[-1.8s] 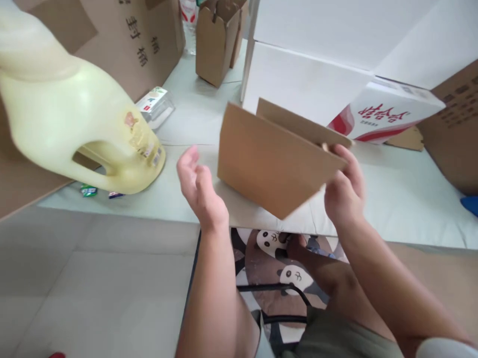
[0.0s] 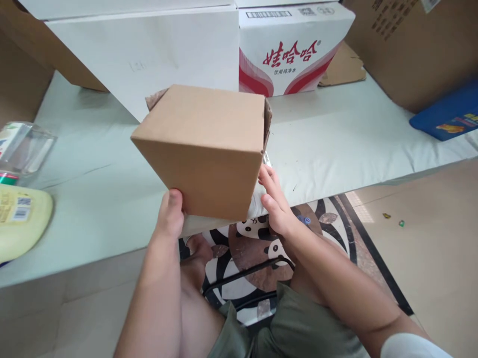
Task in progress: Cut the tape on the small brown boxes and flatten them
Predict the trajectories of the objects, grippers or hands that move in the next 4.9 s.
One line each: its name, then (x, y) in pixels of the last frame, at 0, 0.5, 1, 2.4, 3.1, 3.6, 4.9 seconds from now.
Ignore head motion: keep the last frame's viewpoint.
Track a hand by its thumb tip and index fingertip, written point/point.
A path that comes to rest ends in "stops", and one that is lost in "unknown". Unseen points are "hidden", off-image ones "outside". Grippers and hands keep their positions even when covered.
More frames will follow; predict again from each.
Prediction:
small brown cardboard box: (205, 149) (228, 170) (221, 185) (228, 178) (230, 180) (229, 181) (231, 176)
white utility knife: (267, 159) (267, 159) (267, 159) (327, 182) (260, 219) (265, 223) (265, 221)
right hand: (261, 195)/(251, 160) (261, 220)/(248, 185) (255, 210)/(242, 198) (271, 242)/(290, 229) (271, 252)/(261, 237) (280, 252)/(254, 220) (274, 234)/(256, 232)

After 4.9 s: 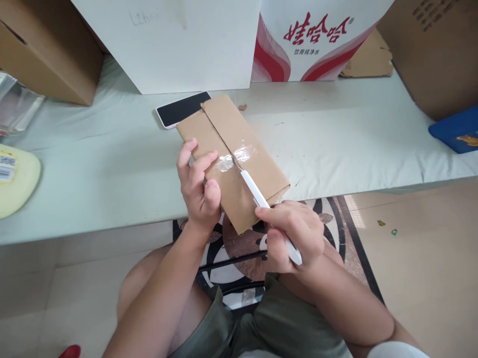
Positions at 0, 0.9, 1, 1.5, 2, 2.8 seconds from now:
small brown cardboard box: (233, 159) (232, 162) (233, 163) (236, 165) (231, 167) (210, 149)
white utility knife: (266, 211) (262, 205) (266, 209) (263, 208) (292, 186) (257, 151)
left hand: (211, 184)/(219, 156) (212, 183)/(218, 158) (212, 185)/(220, 158) (214, 185)/(223, 159) (211, 189)/(219, 161) (177, 168)/(179, 151)
right hand: (273, 227)/(254, 222) (270, 223)/(250, 216) (274, 225)/(254, 216) (275, 221)/(256, 214) (332, 240)/(309, 214) (269, 170)/(261, 176)

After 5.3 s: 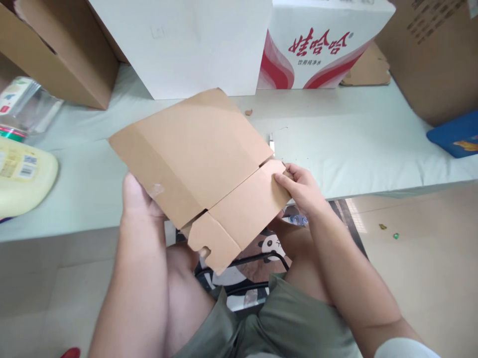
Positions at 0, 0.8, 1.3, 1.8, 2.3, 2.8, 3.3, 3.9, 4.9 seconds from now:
small brown cardboard box: (205, 174) (260, 139) (448, 114) (373, 68) stops
small brown cardboard box: (66, 55) (66, 55) (66, 55) (66, 55) (66, 55) (93, 74) (124, 95) (219, 216) (231, 184)
right hand: (273, 173)/(275, 174) (305, 170)/(306, 178) (428, 143)/(456, 153) (353, 140)/(365, 139) (226, 126)/(223, 118) unknown

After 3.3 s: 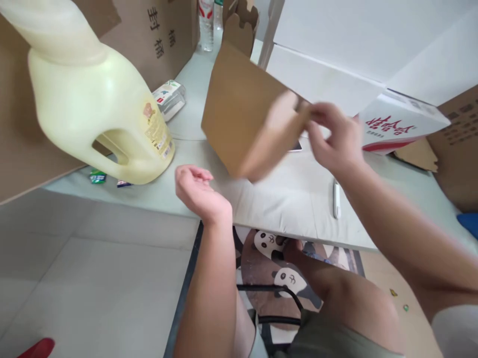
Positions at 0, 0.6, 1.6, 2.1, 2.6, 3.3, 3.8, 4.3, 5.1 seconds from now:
small brown cardboard box: (252, 114) (308, 233) (313, 207) (309, 205) (283, 186) (299, 165) (312, 172) (315, 182) (315, 187)
left hand: (185, 165)/(202, 170) (312, 191)/(302, 173) (333, 191)/(322, 191) (327, 197)/(316, 194) (302, 178)/(290, 172) (309, 179)/(301, 177) (311, 178)/(301, 181) (314, 187)/(308, 188) (353, 221)/(370, 204)
right hand: (301, 128)/(300, 116) (362, 218)/(362, 201) (389, 224)/(383, 206) (389, 220)/(375, 204) (368, 213)/(348, 193) (374, 232)/(367, 197) (382, 253)/(393, 214) (379, 246)/(392, 214) (367, 239)/(372, 224)

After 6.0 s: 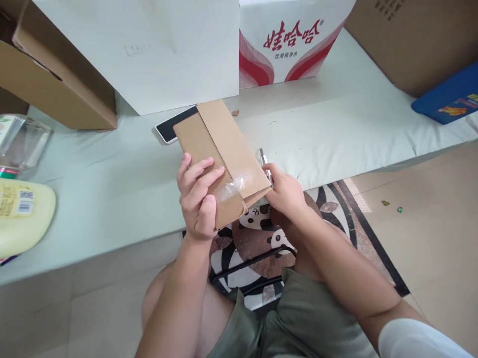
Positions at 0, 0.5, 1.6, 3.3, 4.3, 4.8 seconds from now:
small brown cardboard box: (222, 162) (221, 163) (227, 159) (199, 148) (222, 168) (221, 217)
white utility knife: (265, 165) (294, 157) (271, 235) (266, 170) stops
left hand: (206, 197)/(223, 173) (208, 198)/(226, 174) (218, 196)/(235, 172) (157, 184)/(170, 169) (179, 197)/(177, 187) unknown
right hand: (265, 182)/(261, 173) (273, 188)/(289, 154) (272, 241)/(266, 253) (258, 189)/(254, 177) (264, 199)/(270, 185) (313, 224)/(299, 215)

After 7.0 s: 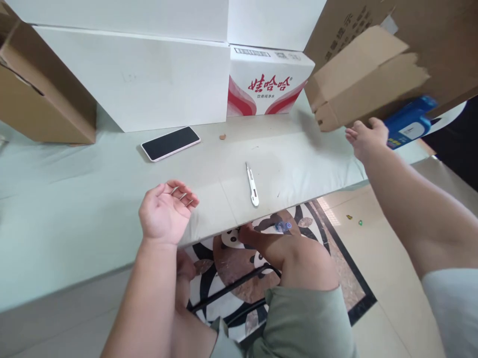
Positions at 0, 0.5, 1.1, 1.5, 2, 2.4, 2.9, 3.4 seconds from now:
small brown cardboard box: (366, 80) (303, 91) hidden hidden hidden hidden hidden hidden
small brown cardboard box: (43, 89) (43, 89) (2, 82) (3, 90) (181, 208) (204, 206) (213, 196) (213, 204)
left hand: (165, 184)/(177, 187) (144, 188)/(164, 191) (91, 205)/(110, 208) (77, 211)/(88, 214) (47, 234)/(60, 210) (99, 227)/(140, 218) (145, 214)/(131, 192) (149, 214)/(156, 195)
right hand: (348, 122)/(361, 120) (296, 154)/(297, 149) (34, 123)/(30, 120) (38, 118)/(37, 134) (251, 237)/(248, 247) (256, 227)/(237, 215) (248, 211)/(267, 174) (252, 218)/(254, 204)

